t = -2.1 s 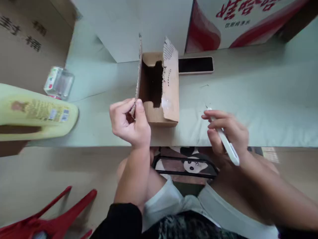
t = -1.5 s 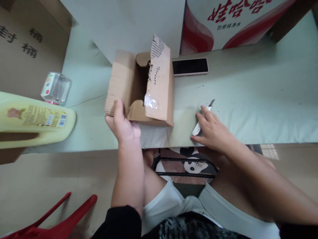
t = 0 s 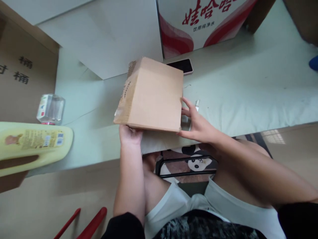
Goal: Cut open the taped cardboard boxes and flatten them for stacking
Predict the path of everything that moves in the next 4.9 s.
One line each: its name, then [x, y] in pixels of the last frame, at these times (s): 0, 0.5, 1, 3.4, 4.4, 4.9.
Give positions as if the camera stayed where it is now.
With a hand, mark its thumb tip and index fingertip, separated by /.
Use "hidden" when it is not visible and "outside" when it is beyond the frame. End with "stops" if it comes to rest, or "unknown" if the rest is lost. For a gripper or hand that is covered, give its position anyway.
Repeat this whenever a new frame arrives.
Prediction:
small brown cardboard box: [152, 95] [163, 94] [161, 95] [172, 122] [170, 109] outside
left hand: [126, 110]/[129, 103] [136, 116]/[134, 113] [128, 114]/[130, 108] [123, 107]/[138, 107] [104, 111]/[115, 110] [118, 108]/[126, 111]
right hand: [175, 133]/[181, 97] [195, 104]/[196, 102] [177, 123]/[178, 109] [199, 107]/[190, 98] [192, 135]/[198, 142] outside

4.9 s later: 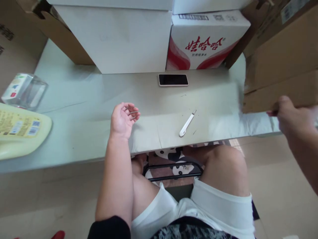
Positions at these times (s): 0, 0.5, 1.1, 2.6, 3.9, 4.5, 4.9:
narrow brown taped cardboard box: [65, 37] [65, 37] [65, 37] [64, 77] [164, 105] [165, 111] [165, 111]
left hand: [122, 102]/[130, 107] [124, 97]/[132, 102] [124, 99]/[132, 103] [47, 122]/[46, 125] [137, 107]/[124, 100] [137, 106]/[137, 98] [139, 106]/[141, 99]
right hand: [278, 100]/[285, 98] [242, 63]/[256, 49] [211, 72]/[214, 63] [104, 93]/[98, 87] unknown

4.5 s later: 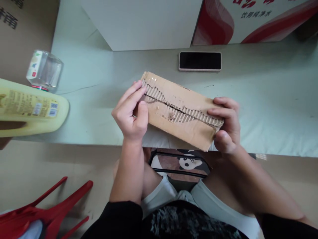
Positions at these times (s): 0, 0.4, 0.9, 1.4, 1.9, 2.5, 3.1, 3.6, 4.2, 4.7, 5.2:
narrow brown taped cardboard box: [179, 112] [179, 111] [179, 111] [176, 108] [168, 82] [174, 57] [180, 94] [165, 107] [164, 102] [180, 102] [175, 102]
white utility knife: [204, 124] [204, 124] [204, 124] [204, 124] [204, 124] [204, 124] [204, 124] [204, 124] [213, 114] [243, 104] [243, 144]
left hand: [143, 100]/[144, 90] [145, 101]/[149, 91] [143, 102]/[152, 93] [129, 99]/[138, 91] [117, 94]/[122, 90] [141, 95]/[149, 96] [135, 96]/[131, 93] [143, 99]/[137, 90] [136, 96]/[134, 88] [175, 138]/[184, 117] [183, 137]/[189, 118]
right hand: [218, 134]/[205, 112] [215, 137]/[205, 112] [216, 138]/[208, 112] [215, 125]/[214, 94] [195, 127]/[186, 109] [200, 127]/[194, 103] [208, 132]/[199, 115] [207, 126]/[201, 117] [204, 124]/[205, 122] [225, 127]/[233, 110] [240, 162]/[227, 153]

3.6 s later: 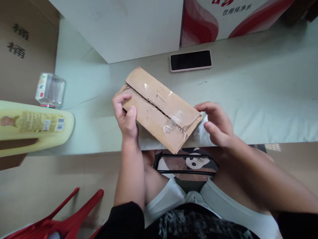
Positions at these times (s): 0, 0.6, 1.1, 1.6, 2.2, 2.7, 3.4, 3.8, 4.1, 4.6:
narrow brown taped cardboard box: [160, 110] [160, 104] [166, 102] [164, 102] [166, 101] [167, 100] [168, 99] stops
white utility knife: [201, 125] [209, 110] [233, 97] [235, 136] [214, 141] [214, 140] [209, 135] [224, 148] [223, 146] [212, 136]
left hand: [139, 104]/[133, 97] [132, 103]/[130, 96] [171, 137]/[176, 116] [178, 136]/[183, 117] [178, 135]/[182, 118] [179, 134]/[182, 121] stops
right hand: [201, 122]/[196, 114] [202, 120]/[203, 119] [220, 121]/[224, 104] [235, 153]/[221, 146] [217, 147]/[206, 148] [217, 145]/[207, 144] [211, 141]/[202, 141] [220, 155]/[212, 152] [223, 149]/[211, 151] [214, 142]/[205, 141]

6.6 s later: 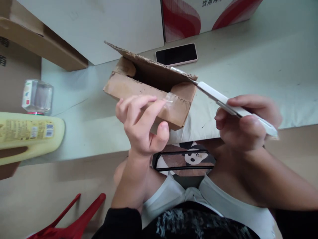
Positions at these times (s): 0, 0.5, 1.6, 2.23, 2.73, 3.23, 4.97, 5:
narrow brown taped cardboard box: [152, 86] [153, 91] [147, 97] [147, 97] [147, 97] [146, 99] [167, 92] [168, 90]
white utility knife: [231, 106] [212, 115] [212, 117] [210, 120] [212, 121] [257, 106] [212, 77] [212, 77]
left hand: [164, 124]/[168, 106] [172, 112]/[169, 97] [165, 121]/[165, 114] [163, 120]/[162, 116] [163, 119]/[164, 116] [148, 120]/[157, 120] [114, 105]/[126, 118] [114, 105]/[126, 117]
right hand: [239, 117]/[225, 106] [212, 125]/[201, 111] [206, 124]/[198, 112] [204, 127]/[196, 115] [208, 128]/[198, 117] outside/[239, 106] [186, 121]/[183, 102] [186, 120]/[184, 103]

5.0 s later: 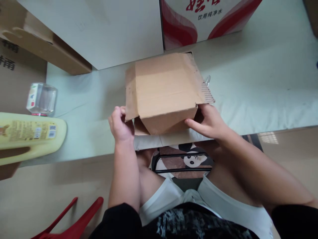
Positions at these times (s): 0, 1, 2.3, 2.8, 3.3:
narrow brown taped cardboard box: [166, 94] [160, 83] [148, 102] [171, 125] [175, 115]
left hand: [116, 106]/[127, 119] [117, 107]/[125, 106] [105, 112]/[115, 108] unknown
right hand: [184, 121]/[182, 105] [190, 107]/[187, 101] [201, 101]/[195, 106] [201, 102]/[199, 109] [203, 93]/[208, 89]

